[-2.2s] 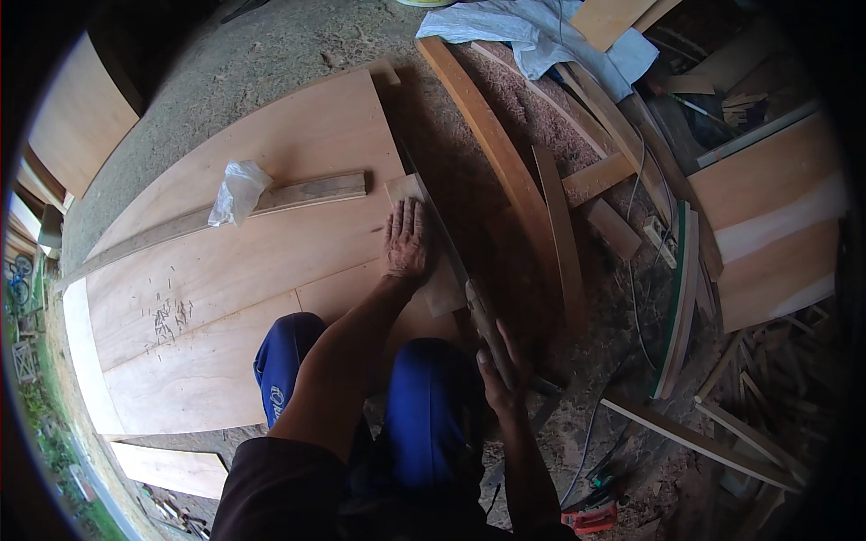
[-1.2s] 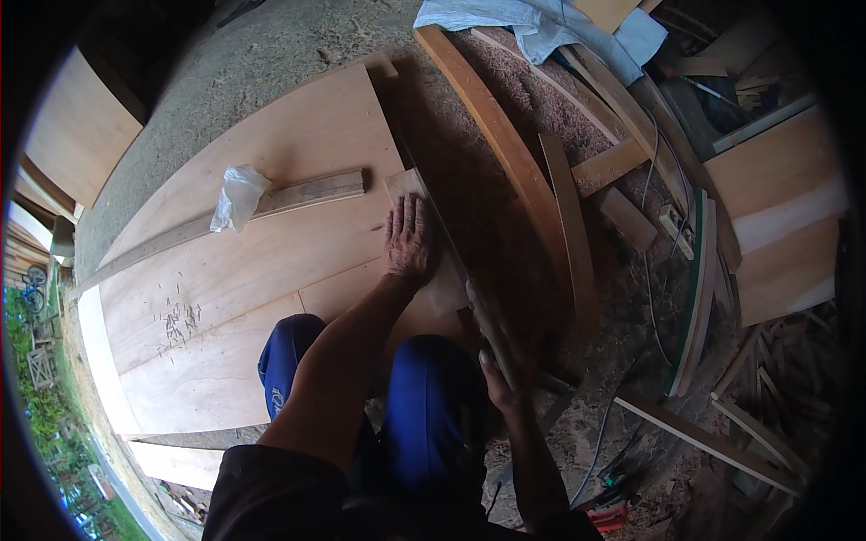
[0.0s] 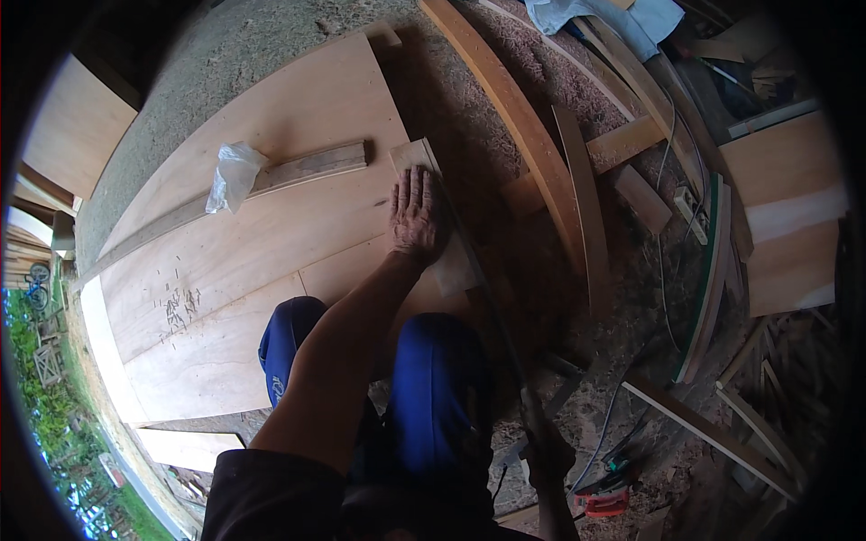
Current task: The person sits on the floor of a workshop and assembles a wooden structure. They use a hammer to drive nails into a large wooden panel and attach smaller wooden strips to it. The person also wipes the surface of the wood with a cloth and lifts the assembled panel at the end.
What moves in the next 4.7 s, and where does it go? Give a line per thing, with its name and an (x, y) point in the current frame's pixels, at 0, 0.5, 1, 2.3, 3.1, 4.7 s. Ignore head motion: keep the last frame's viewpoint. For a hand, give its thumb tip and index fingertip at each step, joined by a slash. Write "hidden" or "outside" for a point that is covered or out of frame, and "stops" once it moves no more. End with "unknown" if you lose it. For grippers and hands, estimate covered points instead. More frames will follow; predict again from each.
hand saw: (505, 335) (499, 326) (494, 307) (490, 311) hidden (507, 298)
short plywood strip: (436, 216) (436, 217) (436, 211) (433, 206) (427, 205) (414, 342)
left hand: (440, 216)/(424, 176) (437, 215)/(425, 174) (436, 206)/(427, 165) (456, 229)/(432, 196) (462, 233)/(426, 194) (400, 371)/(406, 347)
right hand: (521, 435)/(531, 405) (520, 423)/(530, 393) (513, 405)/(527, 375) (515, 385)/(525, 358) (532, 397)/(539, 378) (432, 359)/(425, 344)

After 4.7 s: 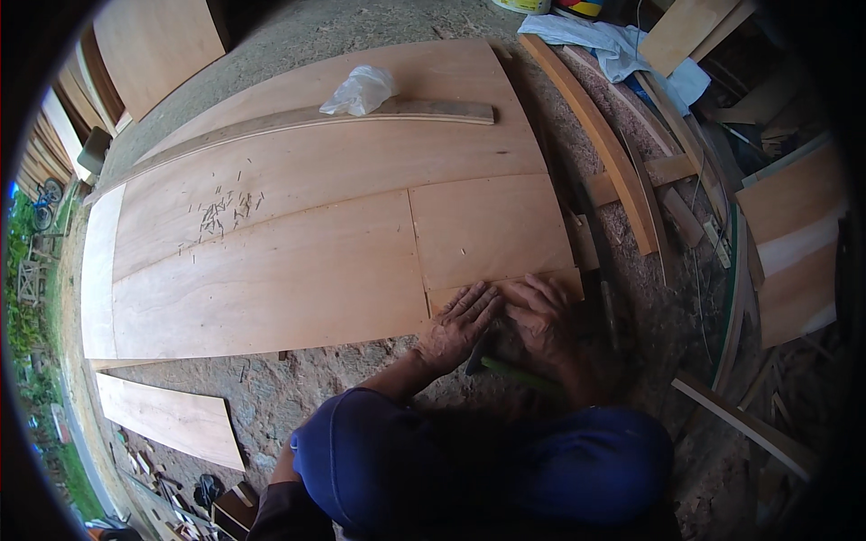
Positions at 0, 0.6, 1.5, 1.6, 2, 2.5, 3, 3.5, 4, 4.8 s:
green-handled hammer: (509, 372) (509, 372) (529, 364) (568, 351) (602, 308) (607, 303) (585, 331) (555, 340) (531, 243) (541, 248)
left hand: (480, 328)/(495, 297) (501, 332)/(519, 292) (498, 315)/(517, 289) (496, 316)/(515, 290) (494, 314)/(513, 290) (495, 316)/(515, 291) (497, 316)/(514, 291) (499, 318)/(516, 288) (416, 254)/(415, 239) (255, 189)/(254, 193)
right hand: (518, 316)/(516, 295) (545, 302)/(571, 276) (544, 379)/(556, 352) (571, 375)/(577, 356) (601, 334)/(603, 316) (608, 319)/(610, 297) (597, 344)/(594, 320) (584, 342)/(566, 326) (532, 269)/(529, 246) (538, 274)/(538, 251)

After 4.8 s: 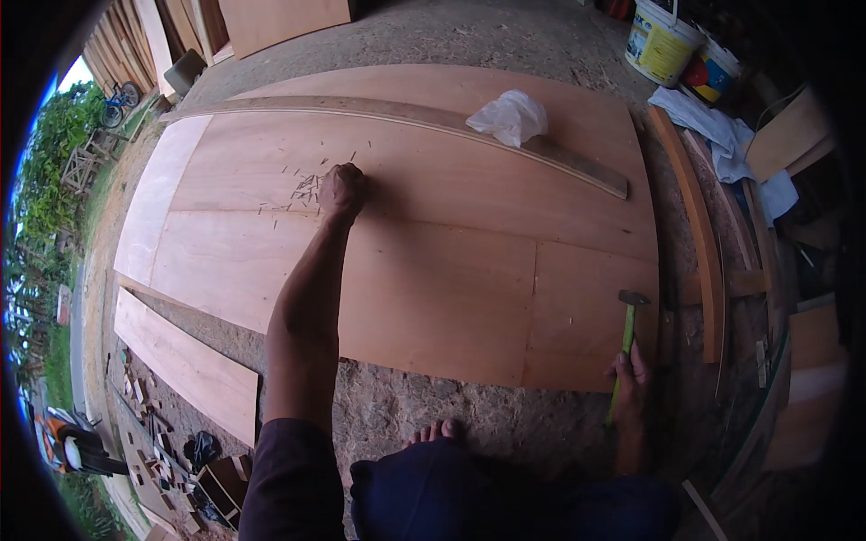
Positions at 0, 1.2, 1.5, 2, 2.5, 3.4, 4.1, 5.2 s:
green-handled hammer: (628, 331) (620, 325) (620, 329) (617, 325) (599, 355) (564, 359) (550, 360) (566, 366)
left hand: (361, 177)/(358, 181) (345, 180)/(332, 180) (402, 205)/(401, 203) (514, 353)/(516, 345) (520, 351)/(519, 345) (525, 365)/(520, 337) (528, 386)/(510, 330) (377, 255)/(375, 248)
right hand: (621, 356)/(624, 333) (613, 351)/(619, 326) (615, 352)/(620, 328) (613, 349)/(616, 322) (599, 381)/(612, 349) (576, 397)/(579, 362) (574, 396)/(565, 365) (577, 392)/(576, 362)

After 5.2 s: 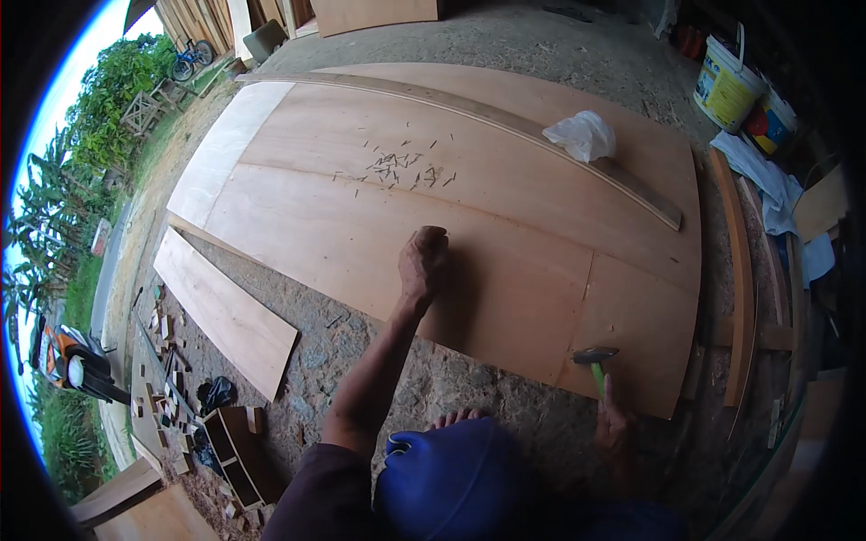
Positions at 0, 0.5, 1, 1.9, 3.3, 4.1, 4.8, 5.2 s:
green-handled hammer: (598, 377) (595, 379) (646, 413) (648, 401) (636, 391) (638, 396) (644, 396) (636, 396)
small nail: hidden hidden (570, 310) (619, 364) hidden hidden hidden hidden
left hand: (443, 238)/(441, 231) (382, 191)/(375, 191) (563, 309)/(568, 301) (614, 373)/(623, 363) (599, 395)/(613, 357) (511, 252)/(510, 243) (403, 182)/(398, 181) (396, 179)/(388, 179)
right hand: (603, 405)/(608, 375) (596, 410)/(606, 377) (631, 440)/(655, 415) (635, 439)/(659, 407) (631, 432)/(651, 401) (633, 426)/(646, 395) (639, 422)/(650, 396) (631, 422)/(644, 395)

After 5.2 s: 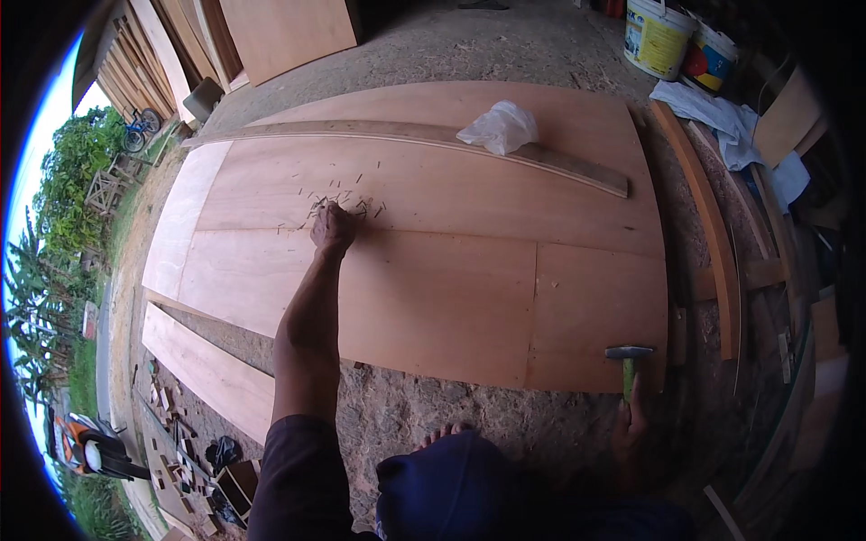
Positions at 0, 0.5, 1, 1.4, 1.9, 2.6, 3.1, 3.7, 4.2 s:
green-handled hammer: (628, 379) (663, 387) (680, 404) (684, 402) (679, 384) (700, 392) (679, 380) stops
left hand: (347, 214)/(340, 216) (454, 207)/(459, 200) (643, 360)/(652, 353) (655, 365)/(661, 354) (653, 371)/(655, 355) (637, 383)/(659, 337) (642, 389)/(663, 342) (403, 223)/(404, 227) (342, 181)/(341, 179)
right hand: (627, 406)/(637, 375) (652, 419)/(674, 390) (665, 428)/(685, 405) (670, 428)/(692, 404) (670, 423)/(688, 393) (684, 420)/(709, 399) (675, 418)/(693, 388) (670, 407)/(682, 383) (668, 411)/(682, 388)

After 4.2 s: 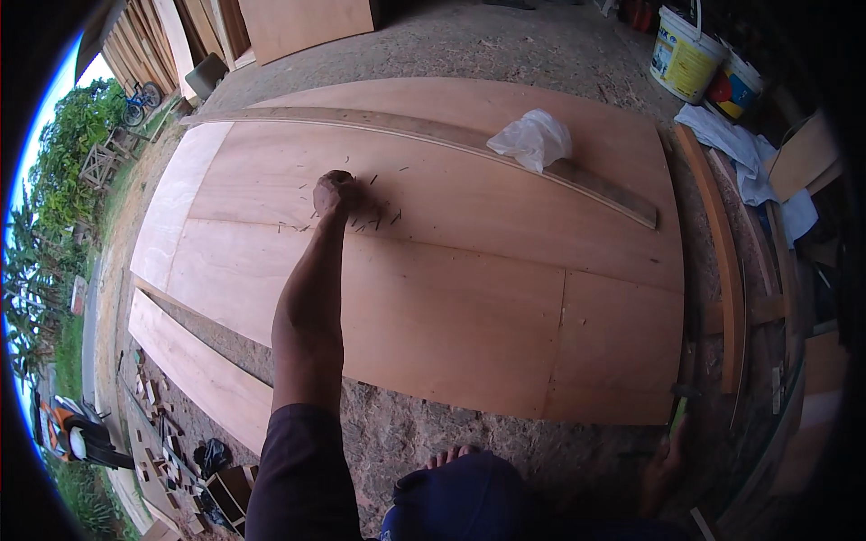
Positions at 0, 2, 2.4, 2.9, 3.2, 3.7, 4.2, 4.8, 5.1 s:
green-handled hammer: (678, 413) (577, 428) (572, 421) (567, 431) (610, 413) (609, 416) (641, 426) (635, 439) (640, 443)
left hand: (349, 180)/(348, 177) (543, 407)/(548, 392) (533, 412)/(538, 372) (454, 356)/(454, 330) (348, 296)/(346, 285) (313, 235)/(312, 228) (380, 248)/(383, 244) (606, 413)/(612, 408) (606, 410)/(610, 404)
right hand: (670, 440)/(683, 418) (591, 461)/(589, 436) (588, 454)/(592, 428) (593, 462)/(579, 434) (614, 446)/(620, 416) (608, 445)/(617, 414) (635, 460)/(649, 432) (624, 471)/(642, 444) (628, 470)/(651, 445)

